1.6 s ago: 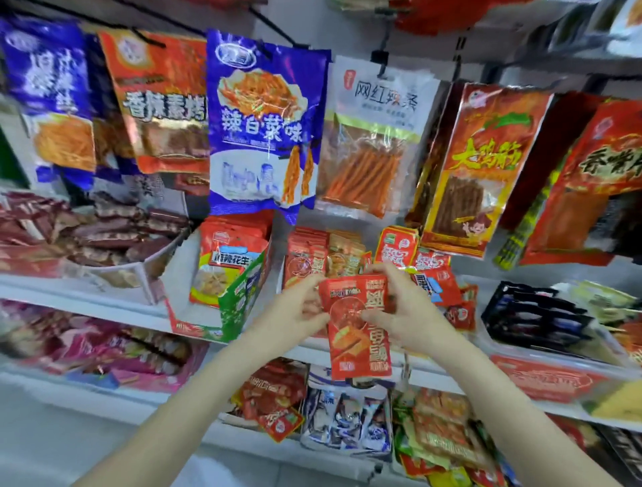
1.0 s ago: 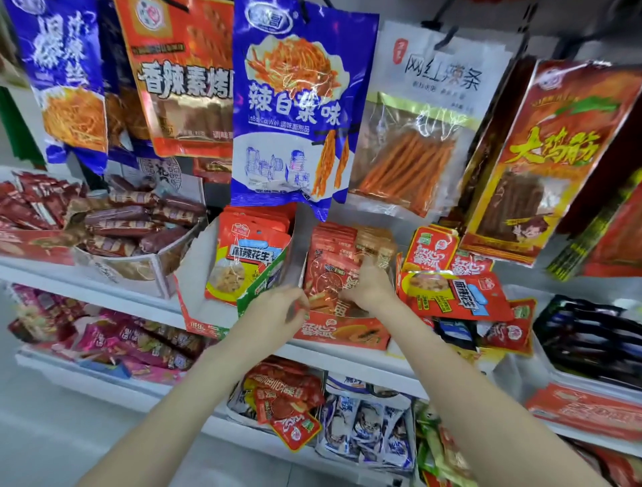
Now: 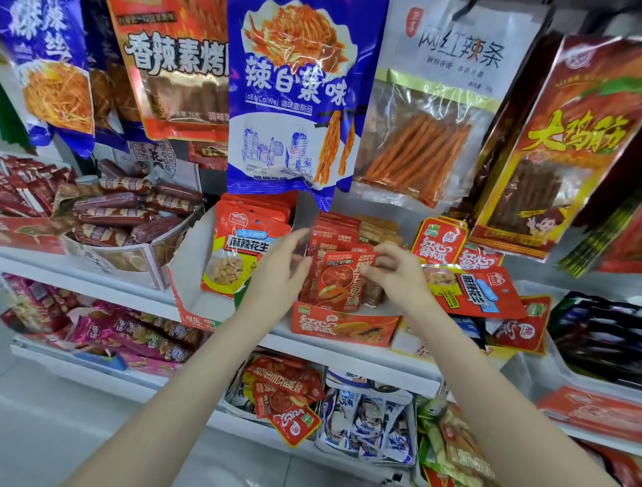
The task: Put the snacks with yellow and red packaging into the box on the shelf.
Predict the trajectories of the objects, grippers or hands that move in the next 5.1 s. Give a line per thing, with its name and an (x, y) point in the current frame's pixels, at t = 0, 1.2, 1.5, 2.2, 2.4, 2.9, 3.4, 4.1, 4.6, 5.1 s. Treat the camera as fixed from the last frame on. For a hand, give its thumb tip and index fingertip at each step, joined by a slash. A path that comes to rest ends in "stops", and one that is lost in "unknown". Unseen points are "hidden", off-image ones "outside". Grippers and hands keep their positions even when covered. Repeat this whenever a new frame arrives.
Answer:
red tofu snack packets: (341, 280) (383, 256) (330, 271) (326, 269) (328, 272) (328, 259) (330, 263) (345, 268) stops
left hand: (310, 256)/(314, 231) (297, 259)/(305, 253) (316, 277)/(309, 259) (318, 277)/(310, 245) (325, 268)/(303, 220) (322, 264)/(317, 214) (317, 271)/(313, 230) outside outside (591, 331)/(603, 306)
right hand: (359, 265)/(363, 251) (401, 235)/(417, 225) (348, 254)/(351, 250) (324, 267)/(350, 241) (329, 274)/(352, 247) (341, 269)/(354, 244) (369, 271)/(384, 246) outside outside outside

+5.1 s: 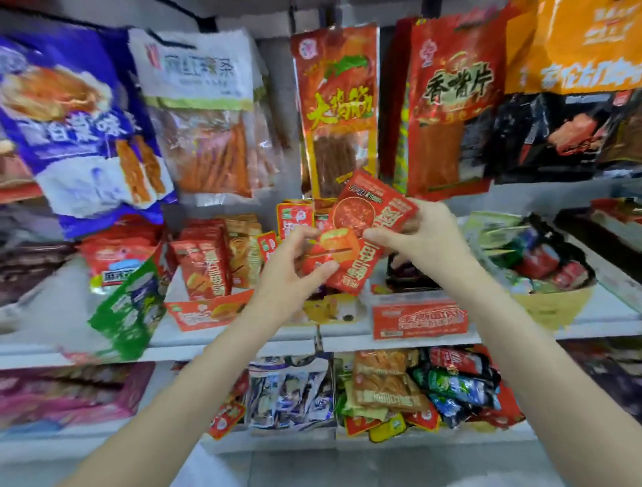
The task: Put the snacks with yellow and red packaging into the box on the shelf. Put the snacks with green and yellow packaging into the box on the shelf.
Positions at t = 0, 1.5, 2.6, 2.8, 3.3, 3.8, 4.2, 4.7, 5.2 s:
red tofu snack packet: (356, 231) (181, 283) stops
red and yellow peanut packet: (297, 258) (297, 258) (299, 250) (325, 219) (164, 291) (56, 271) (98, 287) (116, 290) (116, 290)
left hand: (338, 259)/(328, 239) (144, 311)/(149, 302) (245, 324)/(264, 288) (249, 308)/(257, 278) (125, 297)/(117, 265) outside (31, 312)/(30, 295) (25, 322)/(28, 295) (169, 297)/(181, 274)
right hand: (363, 232)/(375, 218) (197, 277)/(202, 266) (319, 251)/(315, 248) (330, 202)/(302, 203) (148, 281)/(109, 241) (62, 254)/(19, 222) (94, 269)/(52, 247) (121, 270)/(107, 259) (284, 247)/(283, 231)

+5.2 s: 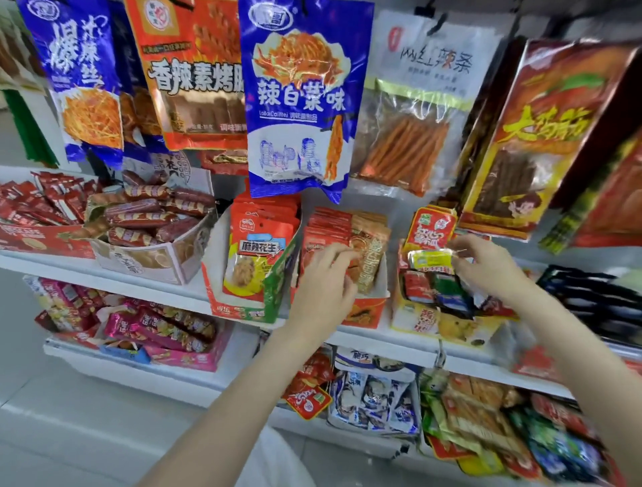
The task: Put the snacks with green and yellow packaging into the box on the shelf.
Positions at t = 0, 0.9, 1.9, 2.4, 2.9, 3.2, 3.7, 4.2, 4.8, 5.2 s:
black cola and sprite candy packet: (436, 291) (476, 271) outside (625, 305) (639, 294) outside outside outside hidden hidden
black cola and sprite candy packet: hidden hidden hidden (589, 334) (600, 311) (614, 301) (611, 302) (606, 288) hidden hidden
red and yellow peanut packet: hidden hidden hidden hidden (570, 333) (570, 333) (570, 333) (586, 309) (626, 242) (526, 230)
left hand: (343, 278)/(355, 258) (452, 236)/(451, 226) (609, 335)/(602, 322) (560, 330)/(595, 313) (588, 286)/(582, 285) (594, 271)/(574, 257) (585, 319)/(593, 304) (554, 285)/(552, 285) (608, 228)/(574, 250) (457, 251)/(458, 214)
right hand: (452, 257)/(446, 239) (481, 261)/(488, 257) outside outside outside (636, 313)/(612, 307) (621, 300)/(595, 273) (625, 303)/(597, 287) outside (603, 212)/(584, 186)

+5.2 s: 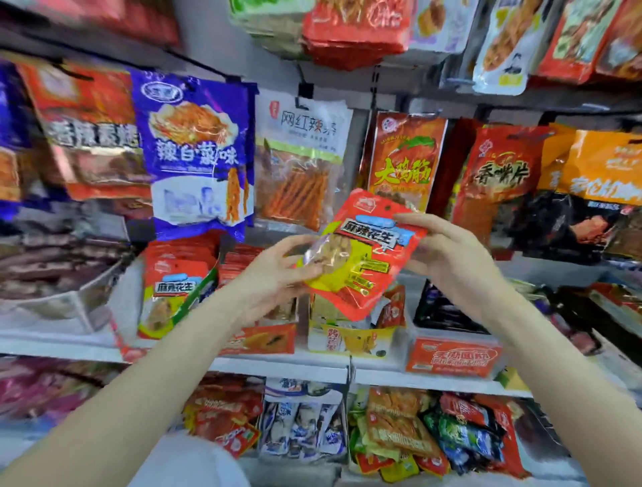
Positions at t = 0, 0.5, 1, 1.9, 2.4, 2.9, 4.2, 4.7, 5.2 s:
red and yellow peanut packet: (363, 253) (251, 253) (156, 272) (150, 303) stops
black cola and sprite candy packet: hidden hidden hidden hidden hidden (457, 327) (478, 286) (444, 305) (436, 297)
left hand: (323, 274)/(324, 244) (167, 310)/(176, 288) (86, 325)/(106, 310) (252, 312)/(262, 299) (435, 304)/(429, 294) (443, 325)/(458, 290) (437, 280)/(453, 283) (449, 289)/(456, 276) (429, 292)/(433, 277)
right hand: (411, 236)/(391, 219) (287, 242)/(271, 220) (192, 258)/(176, 242) (401, 292)/(396, 270) (475, 335)/(465, 313) (482, 292)/(486, 299) (494, 266)/(491, 270) (456, 291)/(454, 279) (420, 336)/(407, 328)

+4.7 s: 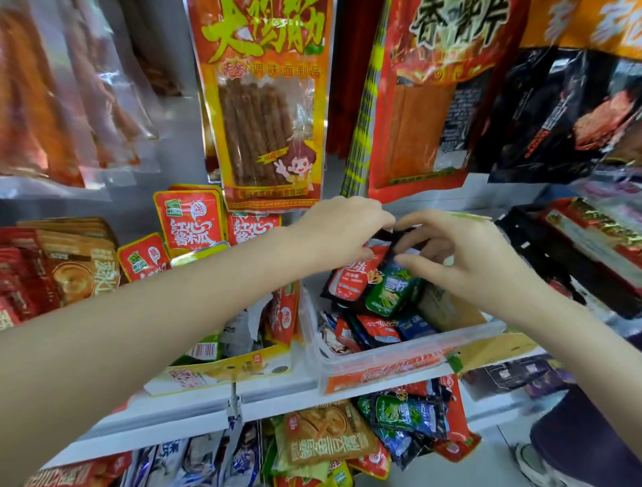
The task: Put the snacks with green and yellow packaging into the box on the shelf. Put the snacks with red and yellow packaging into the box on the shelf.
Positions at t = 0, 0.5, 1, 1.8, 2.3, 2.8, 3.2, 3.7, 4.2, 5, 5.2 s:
black cola and sprite candy packet: (373, 279) (362, 265) (363, 264) (360, 281) (377, 271) (371, 269) (371, 273) (386, 297) hidden hidden hidden
white and blue snack bar: hidden (331, 340) (353, 329) (384, 293) (409, 298) (408, 297) (404, 297) (424, 227) outside (230, 447) (237, 450)
white and blue snack bar: hidden hidden hidden hidden (310, 311) (310, 310) (307, 315) (322, 247) outside (182, 465) (186, 449)
left hand: (380, 250)/(389, 228) (352, 258)/(355, 233) (346, 257)/(353, 232) (319, 255)/(320, 258) (307, 275)/(318, 281) (304, 284)/(297, 278) (303, 308)/(305, 300) (271, 188)/(280, 192) outside (167, 436)/(179, 409) outside/(206, 438)
right hand: (391, 260)/(387, 238) (338, 340)/(319, 326) (377, 315)/(331, 335) (362, 268)/(371, 260) (388, 263)/(381, 253) (379, 263)/(381, 259) (379, 264)/(390, 262) (448, 188)/(453, 197) outside (225, 474)/(229, 432) (242, 472)/(235, 429)

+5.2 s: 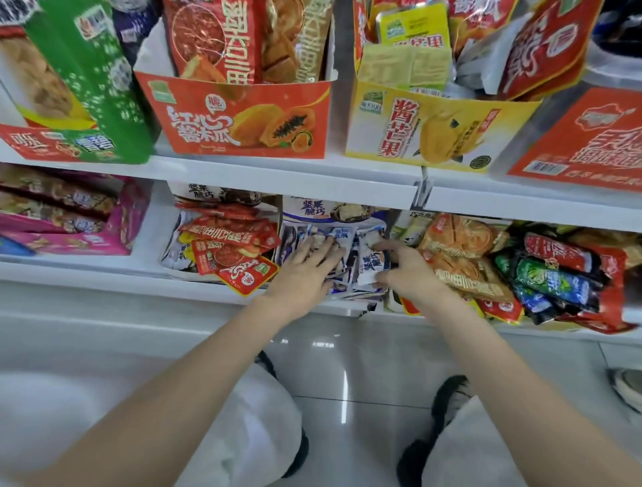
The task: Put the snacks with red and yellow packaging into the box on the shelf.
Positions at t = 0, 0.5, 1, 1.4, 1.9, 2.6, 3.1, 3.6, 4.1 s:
white and blue snack bar: (371, 261) (365, 257) (370, 263) (370, 259) (348, 259) (368, 261) stops
white and blue snack bar: (319, 253) (319, 260) (320, 263) (318, 258) (290, 272) (303, 259) stops
red tofu snack packet: (231, 232) (231, 232) (231, 232) (231, 232) (231, 232) (218, 235) (274, 260) (320, 273) (339, 199)
red tofu snack packet: (221, 256) (221, 256) (221, 256) (221, 256) (221, 256) (221, 256) (230, 237) (225, 252) hidden
left hand: (333, 279)/(342, 246) (318, 289)/(346, 262) (322, 302)/(346, 283) (334, 286)/(344, 252) (306, 285)/(310, 230) (186, 260)/(188, 267) (177, 243)/(171, 243) (177, 237)/(185, 230) (286, 115)/(306, 117)
right hand: (376, 278)/(370, 246) (384, 273)/(363, 259) (362, 280)/(345, 247) (357, 279)/(348, 268) (341, 270)/(356, 229) (232, 246)/(234, 229) (299, 243)/(301, 244) (338, 264)/(346, 235) (359, 146)/(348, 133)

